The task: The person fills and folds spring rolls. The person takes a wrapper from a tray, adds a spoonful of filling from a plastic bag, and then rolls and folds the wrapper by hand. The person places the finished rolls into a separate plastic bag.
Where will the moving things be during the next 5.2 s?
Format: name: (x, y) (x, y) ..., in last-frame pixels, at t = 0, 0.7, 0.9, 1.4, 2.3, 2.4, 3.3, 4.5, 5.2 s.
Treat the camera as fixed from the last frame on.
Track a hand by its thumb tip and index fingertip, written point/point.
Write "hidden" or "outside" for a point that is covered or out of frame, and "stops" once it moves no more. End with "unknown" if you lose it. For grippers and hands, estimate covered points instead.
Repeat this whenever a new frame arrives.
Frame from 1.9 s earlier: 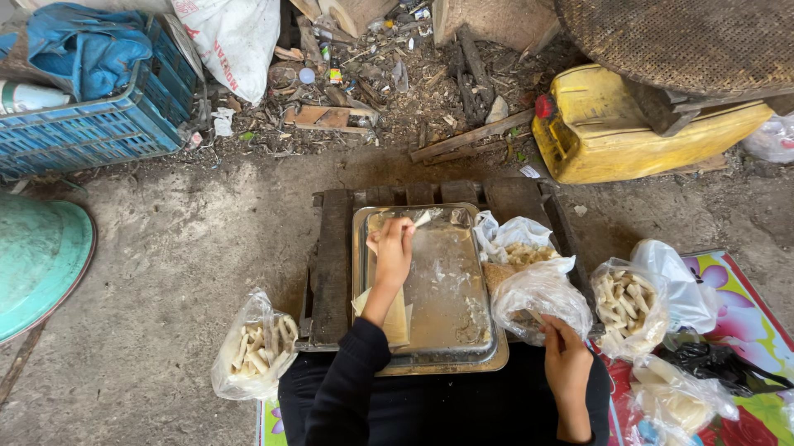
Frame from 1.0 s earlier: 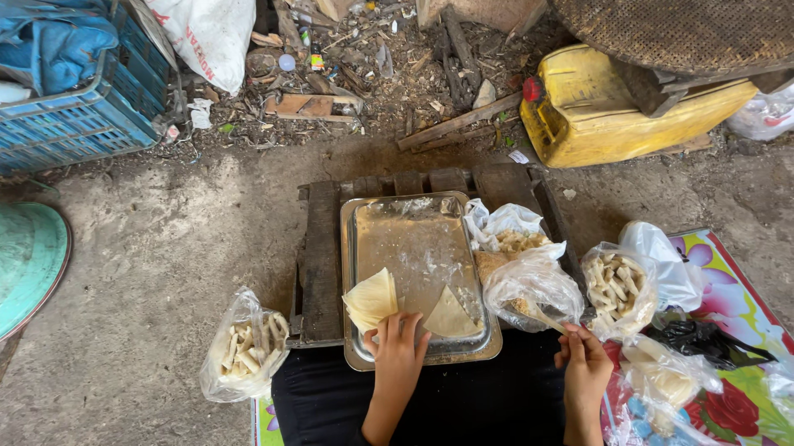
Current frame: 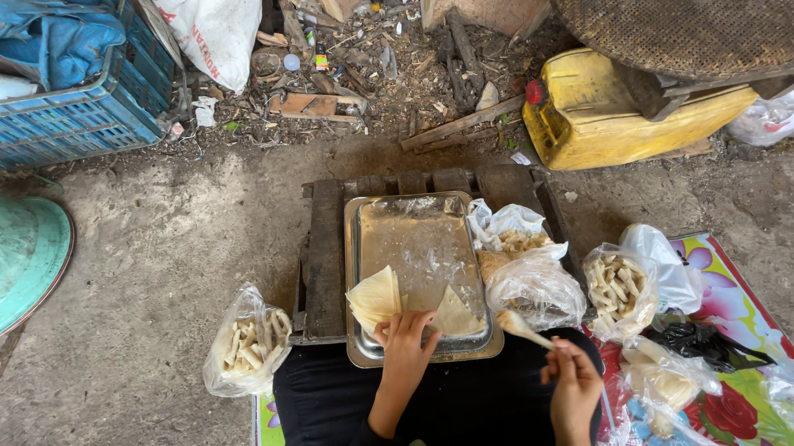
small pale spoon: (526, 331) (478, 325) (481, 323) (514, 323) (537, 305) stops
triangular spring roll wrapper: (454, 316) (454, 316) (454, 316) (454, 316) (460, 313) (460, 314) (452, 311) (452, 297) (448, 296)
left hand: (437, 335)/(433, 315) (436, 330)/(438, 310) (439, 330)/(442, 310) (444, 330)/(448, 319) (447, 338)/(451, 324) (447, 339)/(451, 326) (445, 319)/(445, 315) (443, 308)/(443, 301) (444, 304)/(442, 301)
right hand: (563, 349)/(555, 342) (514, 340)/(510, 331) (514, 340)/(510, 332) (554, 341)/(546, 335) (537, 325)/(544, 325) (495, 345)/(497, 338) (462, 328)/(458, 316) (456, 311)/(453, 302) (457, 311)/(453, 300)

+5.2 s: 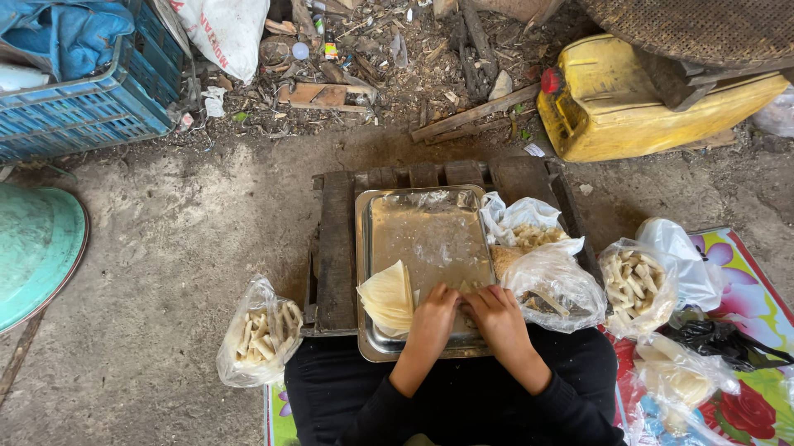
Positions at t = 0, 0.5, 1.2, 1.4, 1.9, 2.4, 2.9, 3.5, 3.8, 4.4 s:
triangular spring roll wrapper: (462, 296) (460, 291) (460, 287) (458, 285) (460, 280) (474, 305) (474, 317) (478, 327) (456, 327) hidden
left hand: (456, 303)/(454, 299) (455, 305)/(455, 295) (454, 304)/(456, 285) (454, 304)/(455, 280) (455, 292)/(453, 279) (467, 314)/(476, 314) (466, 329)/(470, 328) (466, 340)/(467, 337) (446, 335)/(452, 337) (254, 355)/(229, 355)
right hand: (469, 310)/(466, 299) (474, 302)/(464, 289) (472, 298)/(463, 287) (472, 295)/(463, 283) (476, 278)/(467, 259) (482, 325)/(473, 314) (486, 342)/(473, 321) (492, 341)/(474, 329) (487, 345)/(467, 332) (570, 323)/(574, 305)

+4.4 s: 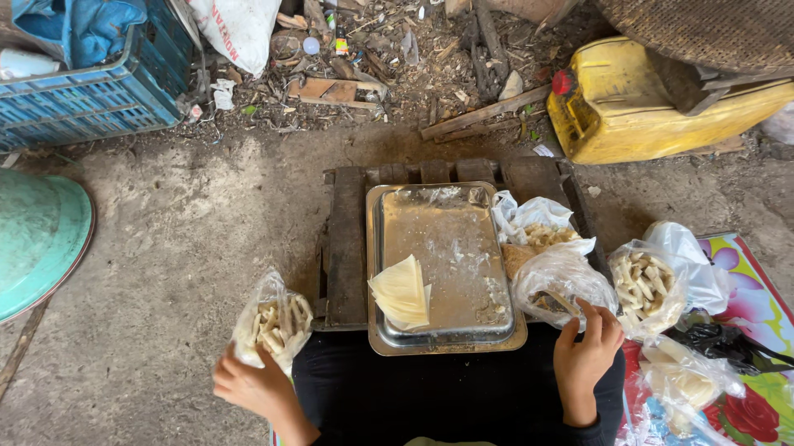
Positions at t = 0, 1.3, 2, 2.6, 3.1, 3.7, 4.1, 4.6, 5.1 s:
triangular spring roll wrapper: hidden (421, 268) (447, 277) (447, 278) (444, 285) (479, 236) (451, 225) (438, 217) (435, 216)
left hand: (261, 345)/(236, 344) (411, 273)/(409, 258) (427, 286)/(428, 279) (425, 293)/(421, 273) (431, 279)/(431, 275) (459, 217)/(462, 215) (428, 215)/(432, 212) (413, 214)/(418, 213) (414, 227)/(417, 221)
right hand: (576, 319)/(581, 302) (522, 339)/(500, 314) (498, 309)/(486, 290) (520, 336)/(505, 318) (516, 355)/(506, 339) (513, 356)/(500, 337) (505, 291)/(485, 283) (472, 218)/(455, 214) (456, 215)/(437, 193)

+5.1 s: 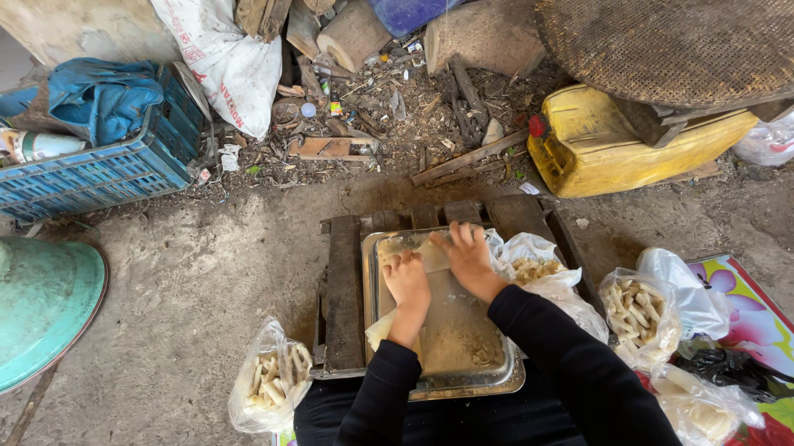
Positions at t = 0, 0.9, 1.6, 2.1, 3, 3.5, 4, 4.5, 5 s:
triangular spring roll wrapper: hidden hidden hidden hidden (440, 298) (440, 287) (444, 285) (445, 265) (455, 271)
left hand: (415, 268)/(416, 262) (422, 274)/(424, 267) (420, 271)/(422, 266) (397, 302)/(392, 289) (425, 285)/(426, 284) (424, 286)/(417, 281) (424, 284)/(424, 280) (432, 262)/(434, 258) (444, 263)/(448, 257)
right hand: (453, 254)/(434, 234) (459, 260)/(430, 244) (461, 241)/(440, 220) (547, 267)/(530, 260) (555, 270)/(551, 268) (549, 271)/(553, 269) (550, 263)/(553, 259) (489, 270)/(478, 266) (487, 253)/(472, 247)

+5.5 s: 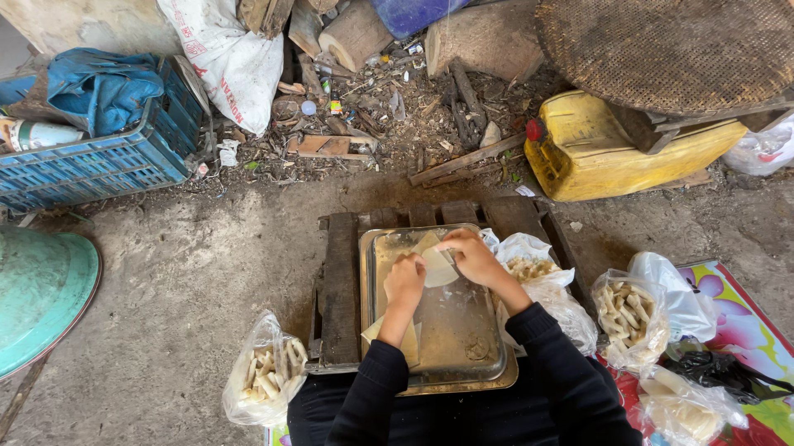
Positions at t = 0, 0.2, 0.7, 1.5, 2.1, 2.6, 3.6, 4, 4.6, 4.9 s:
left hand: (421, 267)/(423, 265) (421, 270)/(423, 264) (420, 272)/(417, 262) (412, 275)/(421, 264) (406, 284)/(401, 269) (386, 327)/(378, 312) (421, 291)/(422, 285) (423, 295)/(417, 295) (423, 302)/(422, 293) (423, 306)/(419, 291)
right hand: (460, 255)/(439, 248) (456, 261)/(437, 253) (455, 261)/(439, 242) (455, 265)/(436, 235) (548, 262)/(544, 252) (552, 270)/(554, 266) (453, 285)/(459, 275) (436, 289)/(434, 281) (471, 283)/(436, 264) (466, 293)/(435, 272)

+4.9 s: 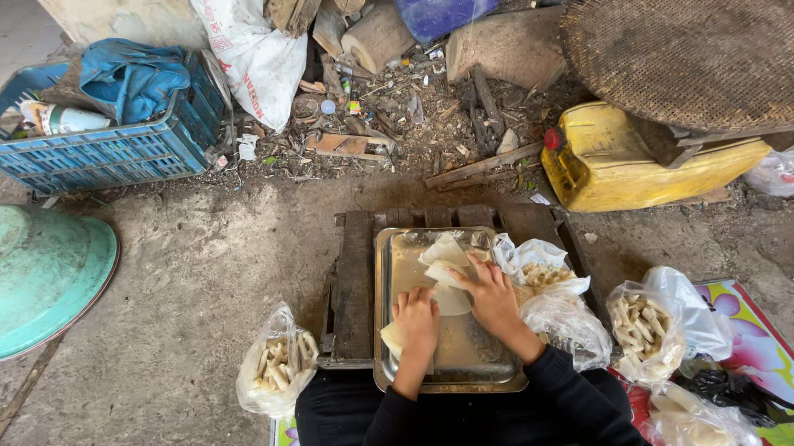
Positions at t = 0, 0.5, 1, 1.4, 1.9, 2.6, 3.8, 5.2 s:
triangular spring roll wrapper: (445, 273) (449, 271) (459, 252) (448, 256) stops
triangular spring roll wrapper: (452, 301) (452, 301) (452, 301) (452, 301) (449, 300) (462, 269) (449, 279) (449, 281)
left hand: (435, 306)/(431, 291) (440, 269)/(433, 260) (444, 252)/(445, 235) (428, 273)/(423, 256) (435, 303)/(423, 293) (442, 272)/(438, 271) (429, 285)/(429, 270) (406, 310)/(407, 308)
right hand: (479, 295)/(449, 272) (488, 294)/(454, 261) (506, 285)/(493, 249) (480, 305)/(448, 286) (478, 312)/(444, 294) (497, 295)/(468, 270) (478, 278)/(469, 240) (496, 324)/(482, 304)

